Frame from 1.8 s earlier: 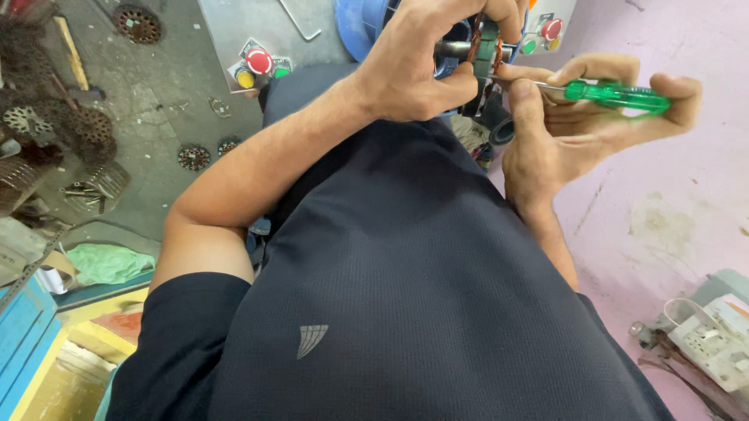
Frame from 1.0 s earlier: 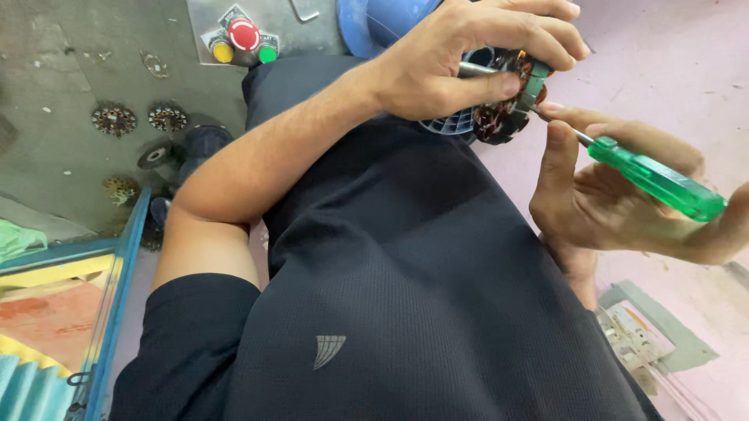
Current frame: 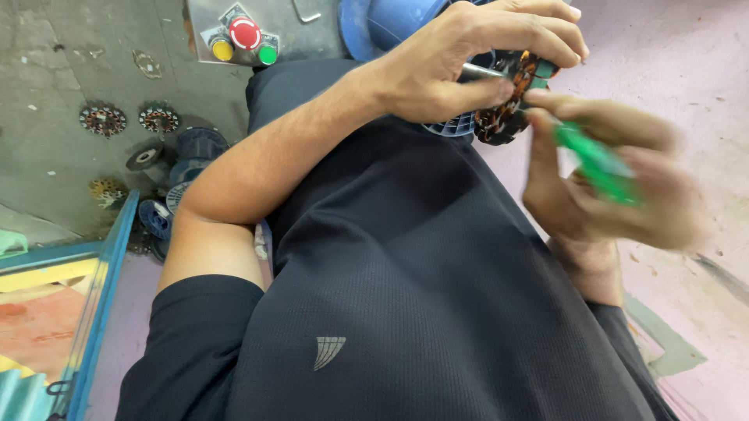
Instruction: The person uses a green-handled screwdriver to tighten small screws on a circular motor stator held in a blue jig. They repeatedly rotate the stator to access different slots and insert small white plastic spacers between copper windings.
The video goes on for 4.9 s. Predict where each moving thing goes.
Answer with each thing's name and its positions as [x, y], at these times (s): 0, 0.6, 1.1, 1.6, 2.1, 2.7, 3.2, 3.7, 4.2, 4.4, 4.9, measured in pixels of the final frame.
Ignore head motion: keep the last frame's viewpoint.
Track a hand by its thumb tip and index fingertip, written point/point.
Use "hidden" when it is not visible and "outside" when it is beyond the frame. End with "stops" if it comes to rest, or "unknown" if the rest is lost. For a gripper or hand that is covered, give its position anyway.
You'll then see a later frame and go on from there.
green-handled screwdriver: [579, 145] [628, 217] [677, 290] [584, 211] [639, 171] [631, 170] [596, 208] [599, 166] [629, 150] [628, 136] [700, 188]
copper-wound motor stator with shaft: [511, 91] [530, 102] [541, 108] [541, 108] [541, 108] [517, 125] [529, 117] [521, 119] [524, 116] [521, 118] [537, 120]
left hand: [492, 94]/[557, 66] [513, 124]/[577, 85] [545, 64]/[567, 30] unknown
right hand: [539, 143]/[580, 140] [554, 288]/[576, 290] [610, 264]/[649, 261] [630, 197]/[560, 203] [616, 172]/[699, 165] [592, 167]/[702, 188] [571, 178]/[667, 239] [570, 150]/[633, 191] [596, 143]/[708, 144] [585, 132]/[683, 131] [684, 154]/[682, 162]

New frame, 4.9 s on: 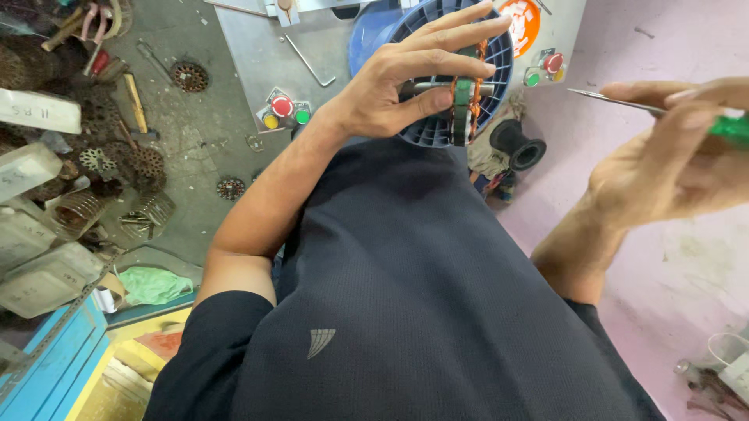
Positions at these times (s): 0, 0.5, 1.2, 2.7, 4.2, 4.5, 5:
green-handled screwdriver: [702, 119] [530, 54] [534, 49] [535, 160] [505, 163] [497, 154] [528, 103]
copper-wound motor stator with shaft: [466, 91] [474, 85] [494, 92] [509, 91] [463, 93] stops
small white plastic spacer: hidden hidden hidden [499, 153] [474, 112] stops
left hand: [457, 100]/[489, 67] [459, 82]/[493, 39] [486, 88]/[501, 44] [497, 148]/[503, 143] [459, 130]/[476, 91] [457, 115]/[474, 89] [458, 121]/[482, 89]
right hand: [661, 80]/[666, 92] [513, 50]/[528, 37] [519, 42]/[528, 37] [505, 135]/[512, 137] [476, 116]/[484, 115] [472, 120]/[472, 112] [474, 107]/[475, 92]

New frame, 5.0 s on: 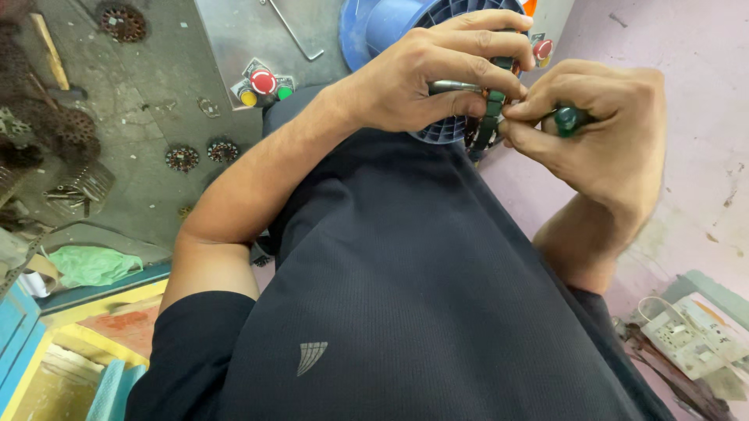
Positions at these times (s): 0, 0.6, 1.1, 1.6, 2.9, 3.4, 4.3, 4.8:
green-handled screwdriver: [566, 119] [585, 109] [569, 103] [562, 101] [512, 73] [558, 101] [563, 124] [565, 124]
copper-wound motor stator with shaft: [494, 94] [504, 100] [516, 111] [532, 113] [443, 85] [463, 99] stops
left hand: [483, 127]/[515, 96] [480, 149]/[531, 90] [485, 150]/[539, 79] [478, 136]/[530, 69] [435, 113]/[449, 52] [453, 101]/[460, 80] [443, 98]/[452, 86] [455, 102]/[457, 99]
right hand: [506, 116]/[511, 102] [511, 127]/[520, 109] [505, 123]/[522, 108] [507, 129]/[521, 114] [447, 82]/[460, 69] [521, 102]/[569, 93] [510, 120]/[626, 138] [515, 116]/[629, 143]

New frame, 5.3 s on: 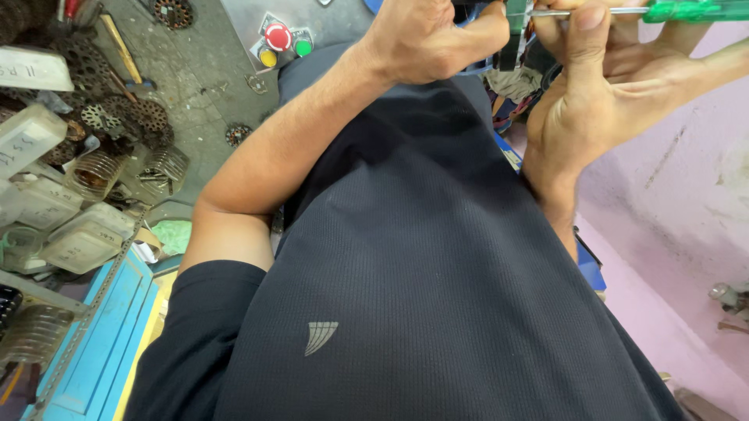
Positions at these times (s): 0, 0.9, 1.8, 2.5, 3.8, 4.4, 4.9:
green-handled screwdriver: [655, 12] [654, 12] [654, 2] outside [635, 33] [646, 27] outside
copper-wound motor stator with shaft: [514, 16] [512, 16] [506, 3] outside [495, 1] [499, 1] outside
left hand: [494, 20]/[485, 22] [491, 18]/[479, 20] [480, 28]/outside [474, 51]/outside [479, 16]/outside [492, 15]/outside [494, 0]/outside
right hand: [582, 7]/[746, 9] outside [580, 5]/outside [519, 8]/outside [583, 47]/[740, 35] [573, 24]/outside outside

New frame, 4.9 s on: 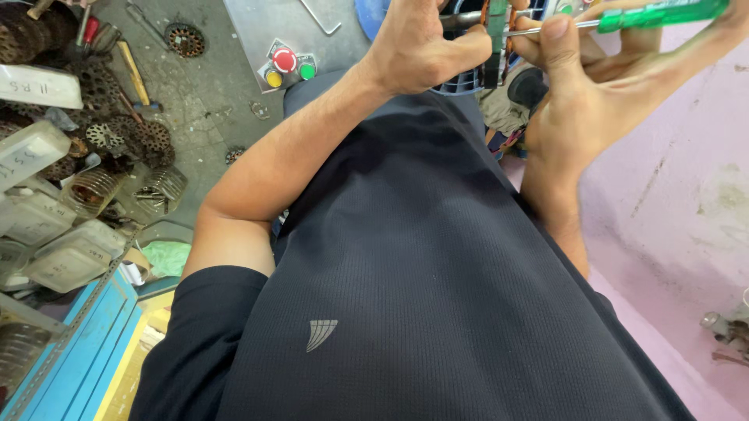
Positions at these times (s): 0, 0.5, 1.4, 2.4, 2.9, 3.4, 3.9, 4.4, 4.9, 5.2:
green-handled screwdriver: [613, 21] [676, 45] outside outside outside [693, 19] [618, 77] [558, 90] [613, 24] outside
copper-wound motor stator with shaft: [496, 26] [499, 23] outside [513, 32] [513, 32] [513, 32] [493, 22] [490, 22] [484, 26] [487, 18]
left hand: [481, 33]/[497, 11] [498, 90]/outside [485, 28]/outside outside outside outside [486, 44]/outside [481, 55]/[507, 11] [475, 43]/outside [475, 37]/outside
right hand: [554, 25]/outside [641, 42]/outside outside outside outside [656, 15]/outside [563, 63]/[732, 88] [528, 75]/[592, 121] [559, 32]/outside [547, 14]/outside

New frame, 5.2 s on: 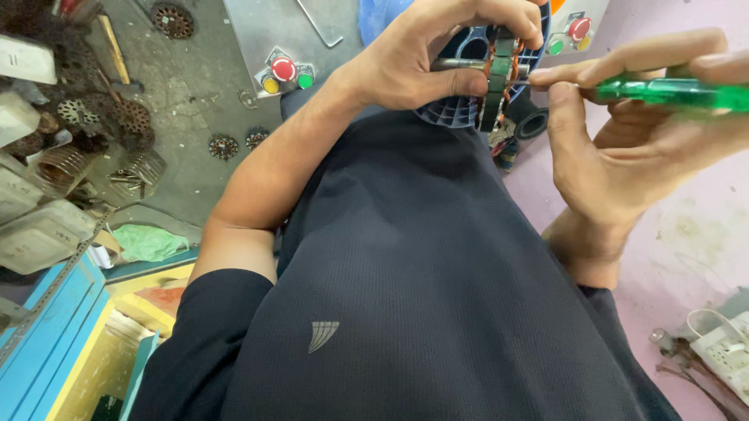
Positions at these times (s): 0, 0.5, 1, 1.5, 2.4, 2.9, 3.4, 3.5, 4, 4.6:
green-handled screwdriver: [620, 90] [564, 131] [563, 21] [386, 168] [343, 34] [340, 57] stops
copper-wound motor stator with shaft: [500, 70] [496, 70] [508, 62] [526, 38] stops
small white plastic spacer: hidden hidden hidden hidden hidden [553, 95] [551, 118] [552, 121] [530, 125] [520, 121]
left hand: [490, 95]/[517, 37] [492, 93]/[508, 42] [507, 78]/[546, 23] [407, 131]/[423, 128] [323, 26]/[329, 12] [528, 105]/[536, 73] [544, 127]/[547, 111] [542, 131]/[545, 116] [524, 123]/[537, 120] [508, 119]/[518, 110]
right hand: [562, 86]/[691, 67] [531, 104]/[602, 135] [699, 57]/outside outside outside [575, 87]/[590, 86] [553, 102]/[570, 106] [552, 108]/[579, 110] [538, 115]/[552, 115] [522, 114]/[537, 111]

